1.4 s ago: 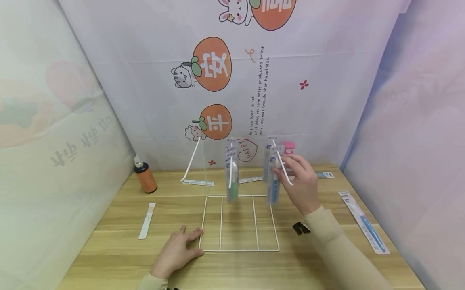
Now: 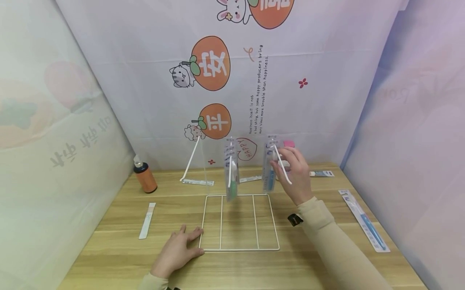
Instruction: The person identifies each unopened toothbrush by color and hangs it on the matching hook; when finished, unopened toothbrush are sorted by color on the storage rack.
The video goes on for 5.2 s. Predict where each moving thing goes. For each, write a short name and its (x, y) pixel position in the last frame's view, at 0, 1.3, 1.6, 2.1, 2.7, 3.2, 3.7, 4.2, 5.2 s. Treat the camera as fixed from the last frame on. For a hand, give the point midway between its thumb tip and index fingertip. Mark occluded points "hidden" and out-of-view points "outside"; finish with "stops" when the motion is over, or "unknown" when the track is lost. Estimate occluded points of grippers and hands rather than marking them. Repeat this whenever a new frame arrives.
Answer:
packaged blue toothbrush: (363, 220) (363, 220) (363, 220) (364, 220) (362, 220) (364, 219) (355, 212) (332, 204) (294, 212)
right hand: (278, 157) (353, 181) (358, 197) (359, 200) (357, 199) (358, 197) (352, 187) (335, 180) (297, 200)

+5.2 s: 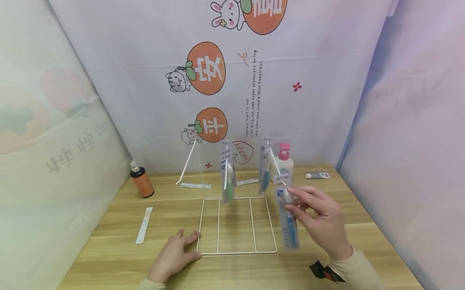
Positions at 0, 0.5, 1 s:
packaged blue toothbrush: (287, 211) (277, 195) (269, 180)
right hand: (292, 200) (284, 185) (279, 171)

